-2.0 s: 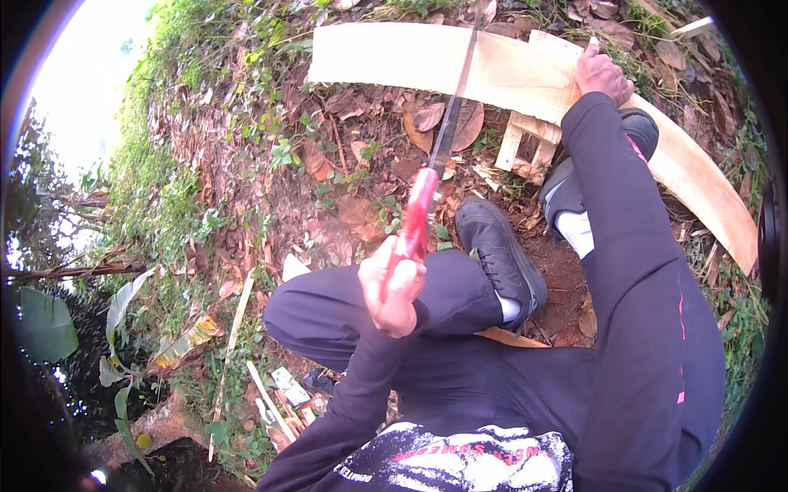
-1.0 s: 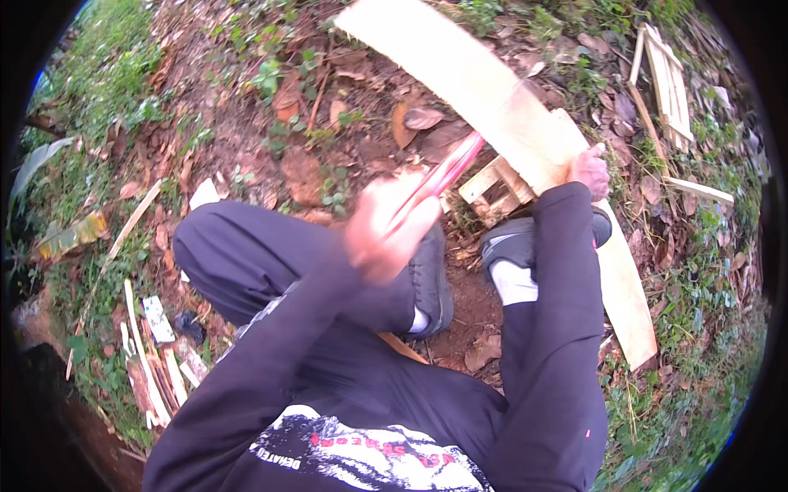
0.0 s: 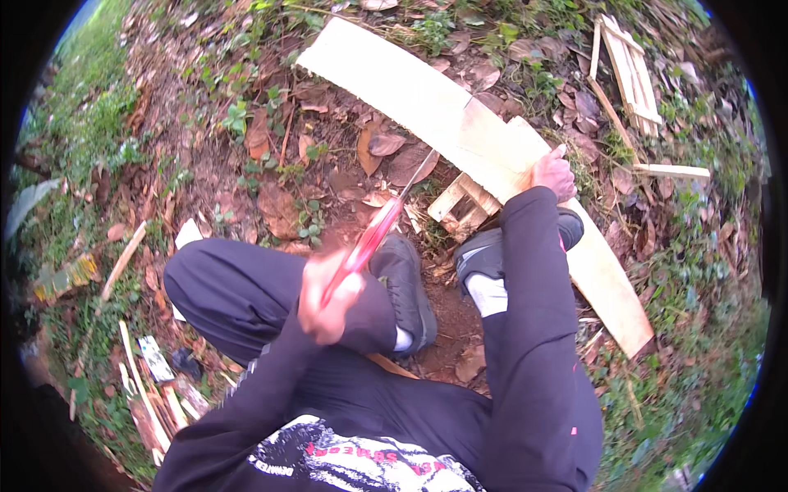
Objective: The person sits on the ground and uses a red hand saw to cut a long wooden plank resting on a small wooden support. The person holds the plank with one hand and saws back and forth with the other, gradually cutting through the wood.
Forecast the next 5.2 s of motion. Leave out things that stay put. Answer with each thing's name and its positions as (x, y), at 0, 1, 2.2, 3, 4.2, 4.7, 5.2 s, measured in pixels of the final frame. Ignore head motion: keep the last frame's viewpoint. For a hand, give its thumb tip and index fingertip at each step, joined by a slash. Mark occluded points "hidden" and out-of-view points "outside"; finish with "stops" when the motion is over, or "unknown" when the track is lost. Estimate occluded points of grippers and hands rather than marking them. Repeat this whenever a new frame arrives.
red-handled hand saw: (400, 200) (413, 192) (486, 131) (453, 184) (414, 182) (373, 193) (372, 172)
long pale wooden plank: (515, 166) (518, 161) (536, 168) (545, 176) (536, 170) (517, 157) (507, 153)
left hand: (390, 238)/(399, 219) (377, 265)/(383, 260) (432, 195)/(433, 207) (342, 298)/(348, 286) (323, 293)/(336, 295) (323, 275)/(344, 267) (342, 212)/(340, 244)
right hand: (562, 145)/(553, 168) (565, 145)/(555, 166) (582, 140)/(565, 160) (591, 143)/(572, 161) (558, 146)/(571, 150) (485, 146)/(531, 119) (461, 160)/(501, 111)

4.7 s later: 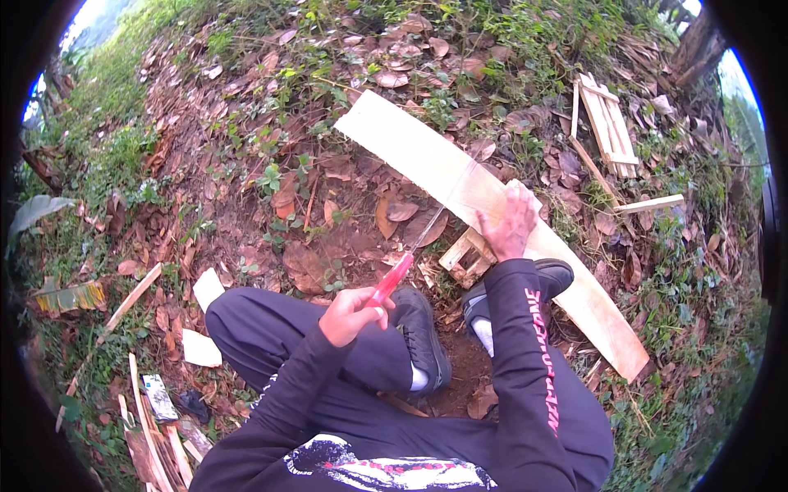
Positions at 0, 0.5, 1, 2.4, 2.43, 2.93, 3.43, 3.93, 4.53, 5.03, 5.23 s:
red-handled hand saw: (411, 251) (405, 237) (435, 214) (425, 235) (424, 235) (431, 240) (454, 248) (476, 249) (472, 259) stops
long pale wooden plank: (507, 216) (499, 215) hidden (497, 247) (496, 247) (502, 246) (509, 242) (514, 234) stops
left hand: (378, 310)/(392, 305) (385, 267)/(382, 292) (418, 243)/(413, 263) (393, 306)/(400, 301) (394, 305)/(401, 298) (402, 304)/(411, 298) (424, 308)/(432, 302) (453, 313)/(455, 308) (450, 323)/(446, 315) (442, 332)/(442, 327) (441, 331)/(442, 325)
right hand: (482, 212)/(515, 186) (465, 224)/(493, 183) unknown

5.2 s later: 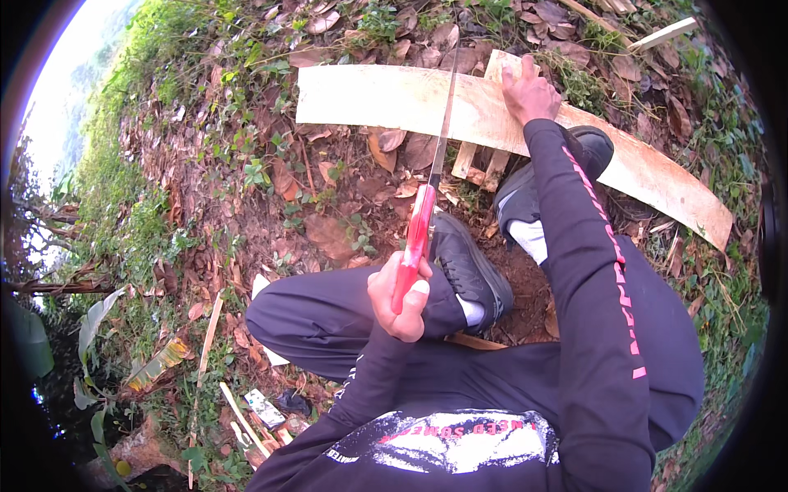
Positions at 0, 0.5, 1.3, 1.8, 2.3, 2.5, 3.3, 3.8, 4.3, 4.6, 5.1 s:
red-handled hand saw: (433, 182) (432, 187) (434, 188) (433, 190) (441, 180) (448, 164) (434, 171) (450, 98) (440, 177) (434, 181) (434, 186)
left hand: (419, 282)/(423, 272) (418, 285)/(423, 275) (419, 290)/(423, 277) (420, 290)/(426, 277) (436, 276)/(437, 266) (441, 247)/(444, 240) (424, 265)/(428, 256) (446, 185)/(449, 183) (437, 269)/(433, 260) (430, 276)/(427, 263) (427, 281)/(426, 272)
right hand: (507, 68)/(529, 59) (507, 70)/(527, 58) (508, 71)/(528, 58) (509, 72)/(528, 59) (509, 71)/(528, 58) (516, 68)/(536, 56) (505, 68)/(524, 53) (515, 55)/(534, 42) (511, 71)/(530, 58) stops

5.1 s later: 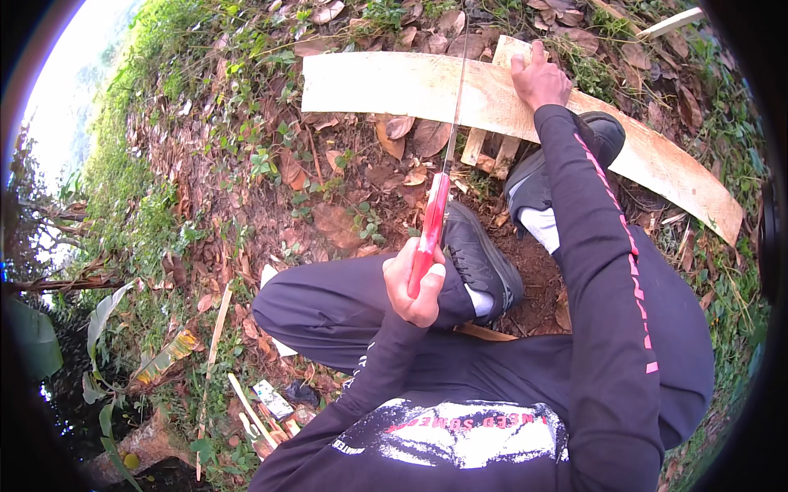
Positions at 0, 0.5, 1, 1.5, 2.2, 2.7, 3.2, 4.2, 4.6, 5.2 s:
red-handled hand saw: (445, 170) (472, 59) (466, 169) (468, 131) (464, 131) (442, 205) (450, 204) (479, 69) (465, 149) (466, 122)
long pale wooden plank: (533, 106) (537, 105) (546, 107) (547, 113) (561, 116) (550, 112) (552, 111) (553, 105) (555, 104) (547, 103)
left hand: (437, 268)/(436, 258) (478, 123)/(483, 124) (456, 268)/(462, 257) (460, 215)/(464, 213) (453, 220)/(456, 219) (427, 314)/(432, 307) (435, 309)/(440, 302) (480, 147)/(478, 149) (461, 223)/(466, 225) (461, 178)/(455, 180)
right hand: (519, 57)/(538, 43) (526, 54)/(544, 40) (530, 57)/(548, 43) (530, 58)/(546, 46) (533, 58)/(553, 46) (529, 58)/(550, 45) (532, 56)/(551, 44) (529, 53)/(550, 40) stops

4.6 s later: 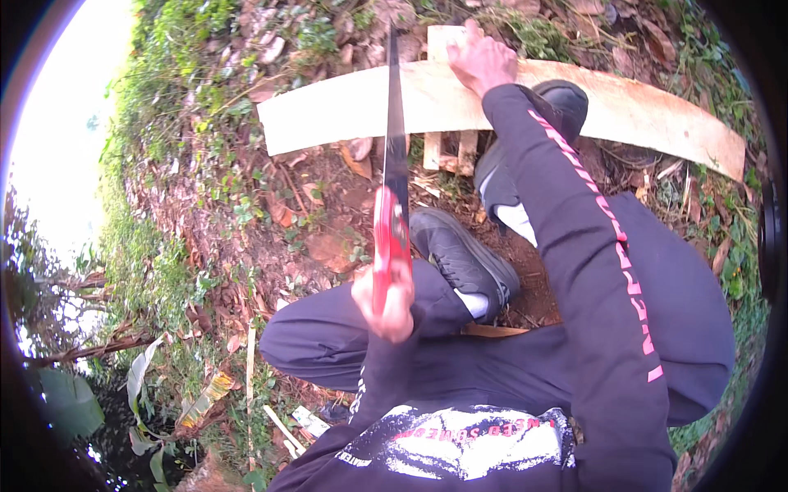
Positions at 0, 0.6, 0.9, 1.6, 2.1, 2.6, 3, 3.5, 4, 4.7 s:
red-handled hand saw: (393, 184) (393, 152) (398, 160) (393, 173) (397, 176) (396, 167) (395, 203) (395, 212) (405, 205) (400, 82)
left hand: (402, 259)/(408, 259) (398, 212)/(394, 214) (406, 239)/(409, 243) (402, 239)/(405, 235) (409, 253)/(411, 247) (409, 237)/(411, 233) (398, 260)/(401, 254) (399, 285)/(401, 281) (404, 274)/(409, 271) (406, 156)/(411, 158)
right hand: (456, 43)/(475, 29) (453, 46)/(482, 31) (462, 44)/(493, 28) (450, 54)/(486, 38) (459, 54)/(496, 40) (456, 58)/(494, 43) (451, 54)/(486, 41) (455, 44)/(492, 32) stops

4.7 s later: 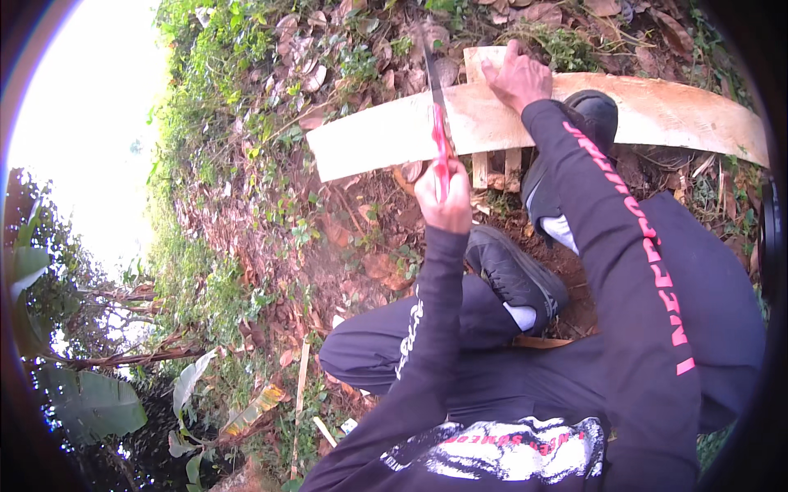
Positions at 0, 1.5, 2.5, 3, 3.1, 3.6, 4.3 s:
red-handled hand saw: (440, 113) (439, 208) (457, 184) (437, 175) (446, 178) (452, 195) (417, 236)
long pale wooden plank: (529, 112) (511, 120) (539, 118) (536, 118) (536, 122) (549, 118) (517, 129)
left hand: (452, 181)/(456, 182) (453, 273)/(455, 270) (454, 285)/(462, 286) (454, 266)/(455, 263) (460, 264)/(461, 264) (455, 281)/(463, 279) (448, 331)/(449, 331)
right hand: (486, 62)/(515, 47) (478, 74)/(513, 55) (496, 71)/(525, 55) (490, 74)/(520, 62) (497, 71)/(527, 58) (504, 63)/(531, 54) (483, 79)/(516, 76)

